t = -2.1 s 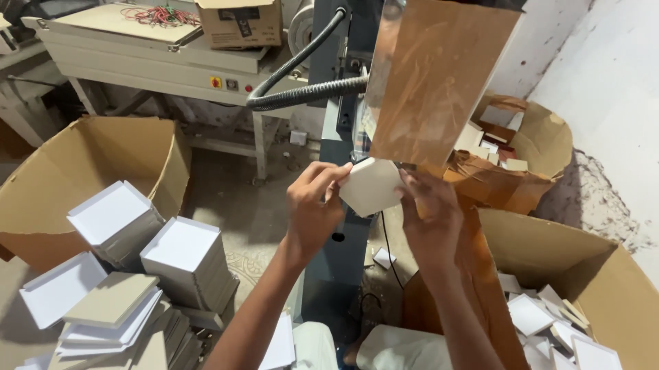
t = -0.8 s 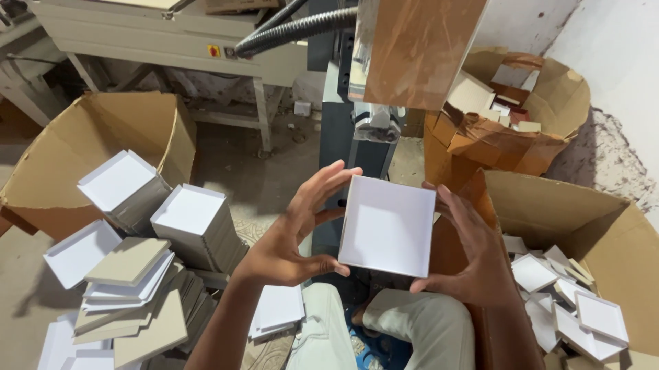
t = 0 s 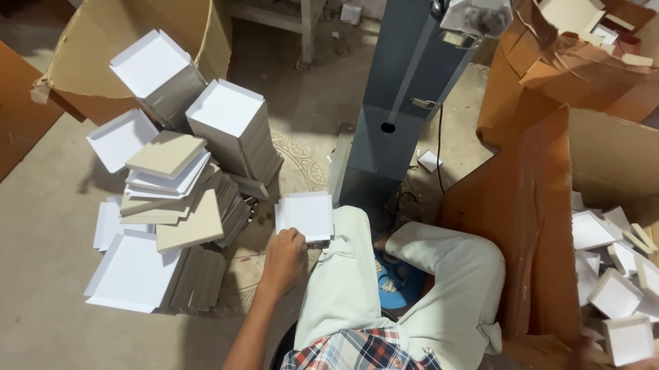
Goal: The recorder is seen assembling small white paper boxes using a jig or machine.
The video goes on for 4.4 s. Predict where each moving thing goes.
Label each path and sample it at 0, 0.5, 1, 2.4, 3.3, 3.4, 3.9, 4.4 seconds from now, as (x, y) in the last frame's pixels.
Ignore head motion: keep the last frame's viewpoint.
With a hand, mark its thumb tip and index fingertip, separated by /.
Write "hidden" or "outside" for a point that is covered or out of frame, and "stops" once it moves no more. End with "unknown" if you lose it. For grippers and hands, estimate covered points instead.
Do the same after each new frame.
small white paper box: (628, 339) (651, 347) stops
small white paper box: (306, 216) (301, 218) (404, 183) (448, 16) (451, 17) (453, 16) (453, 24) outside
left hand: (302, 249)/(302, 246) (305, 243)/(302, 241) (371, 163)/(369, 155) (391, 16)/outside (398, 18)/outside (399, 9)/outside (396, 30)/(416, 5) outside
right hand: (586, 331)/(634, 337) (520, 301)/(547, 296) (420, 202)/(432, 162) (484, 36)/(489, 2) (485, 36)/(493, 4) (484, 42)/(499, 2) (477, 43)/(502, 5) (496, 15)/outside

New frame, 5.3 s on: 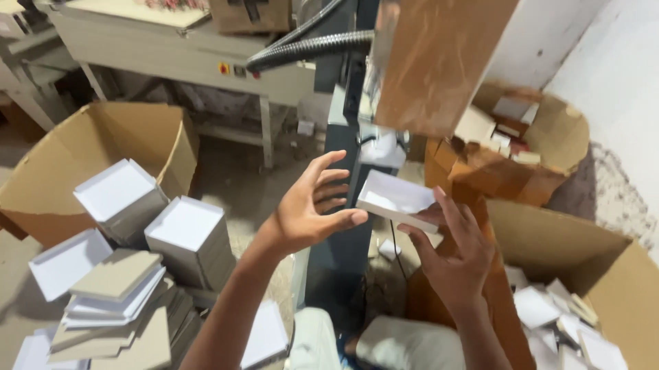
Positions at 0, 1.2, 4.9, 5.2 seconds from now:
small white paper box: (399, 201) (398, 301) (545, 320) (545, 320)
left hand: (361, 217)/(339, 154) outside/(377, 259) outside/(331, 337) (264, 361)/(269, 349)
right hand: (405, 225)/(441, 184) outside/(512, 284) (495, 365)/(500, 344) outside/(492, 352)

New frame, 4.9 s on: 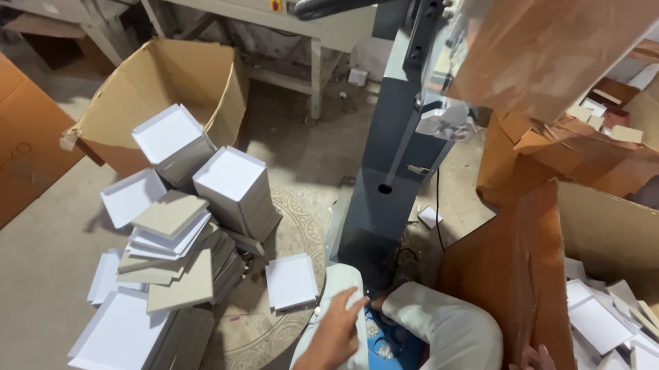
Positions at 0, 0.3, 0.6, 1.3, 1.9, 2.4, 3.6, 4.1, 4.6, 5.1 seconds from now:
small white paper box: (291, 281) (291, 281) (297, 274) (300, 280) (302, 277) (301, 273) (444, 116) (459, 111) (441, 107) (442, 127)
left hand: (351, 330)/(365, 300) (298, 307)/(304, 298) (301, 307)/(301, 302) (297, 302)/(303, 293) (288, 305)/(293, 301) (291, 301)/(293, 297) (407, 109)/(428, 86) (407, 113)/(427, 94) (403, 98)/(418, 80) (406, 117)/(424, 98)
right hand: (531, 357)/(541, 338) outside/(531, 344) (525, 347)/(517, 344) (482, 344)/(481, 349) (495, 358)/(491, 355) (501, 358)/(486, 348) (472, 141)/(480, 123) (490, 136)/(525, 104) (479, 131)/(504, 126) (476, 138)/(503, 123)

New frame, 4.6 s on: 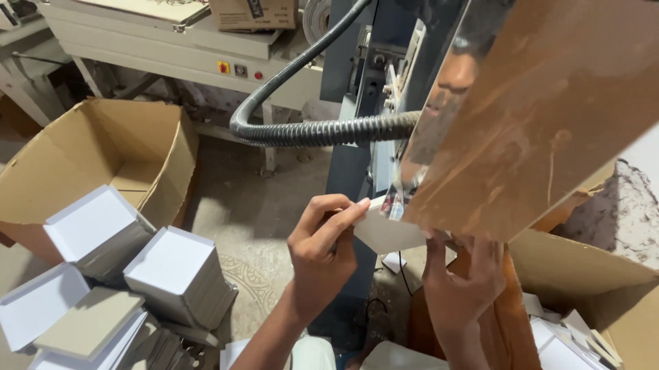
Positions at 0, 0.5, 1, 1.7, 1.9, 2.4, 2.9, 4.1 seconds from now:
small white paper box: (391, 230) (393, 246) (397, 241) (422, 256) (403, 253) (409, 276) (387, 234) (431, 344)
left hand: (349, 209)/(363, 196) (354, 232)/(372, 218) (349, 221)/(362, 207) (375, 257)/(398, 244) (351, 237)/(366, 223) (371, 270)/(370, 251) (345, 225)/(358, 207) (369, 355)/(361, 254)
right hand: (433, 229)/(457, 226) (431, 241)/(456, 224) (433, 241)/(493, 209) (439, 259)/(489, 218) (441, 246)/(534, 207) (434, 275)/(453, 250) (438, 243)/(460, 238) outside

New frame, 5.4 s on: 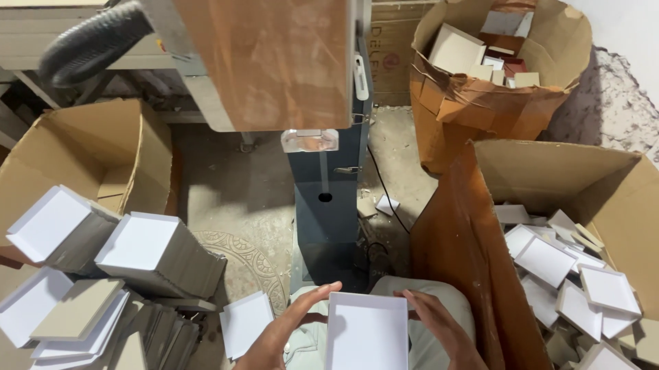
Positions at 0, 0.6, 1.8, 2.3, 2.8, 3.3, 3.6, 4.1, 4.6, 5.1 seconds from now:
small white paper box: (368, 332) (383, 337) (331, 364) (380, 330) (460, 285) stops
small white paper box: (247, 324) (247, 324) (247, 324) (247, 324) (249, 323) (319, 303) (316, 201) (307, 160) (322, 146) (306, 153)
left hand: outside/(326, 285) outside/(331, 293) outside/(299, 308) (295, 364)/(274, 297) (246, 353)/(245, 350) (267, 312)/(259, 298) (229, 216)/(219, 203) (229, 152)/(234, 132) (242, 158)/(242, 145) (231, 160)/(230, 136)
right hand: (422, 354)/(410, 291) outside/(415, 301) outside/(405, 301) outside/(445, 286) (547, 339)/(574, 319) (332, 318)/(328, 272) (328, 216)/(337, 184) (328, 154)/(324, 138) (329, 160)/(342, 128) (333, 153)/(326, 131)

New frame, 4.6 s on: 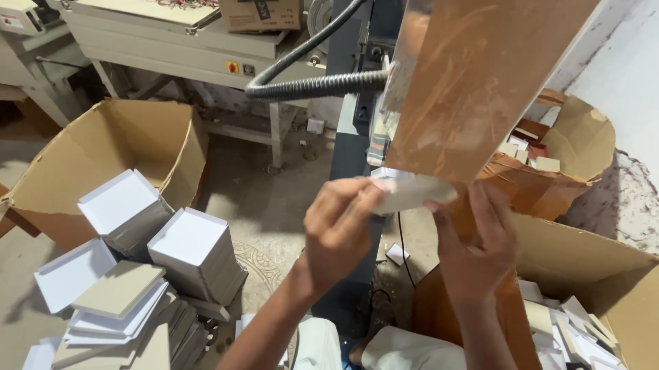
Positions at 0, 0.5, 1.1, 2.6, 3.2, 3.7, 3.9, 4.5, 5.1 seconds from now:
small white paper box: (410, 193) (392, 197) (393, 200) (397, 271) (406, 356) (574, 337) outside hidden hidden
small white paper box: (245, 327) (245, 327) (245, 327) (245, 327) (245, 327) (245, 327) (259, 351) outside (390, 193)
left hand: (366, 194)/(376, 184) (349, 193)/(362, 174) (361, 183)/(370, 169) (358, 337)/(332, 195) outside/(309, 269) (287, 361)/(281, 319) outside/(250, 366) (339, 316)/(339, 303) (352, 189)/(365, 170)
right hand: (427, 208)/(450, 185) (427, 202)/(429, 184) (419, 201)/(426, 182) (409, 318)/(416, 306) outside/(554, 310) outside/(622, 348) outside (380, 334)/(398, 290) (418, 203)/(427, 191)

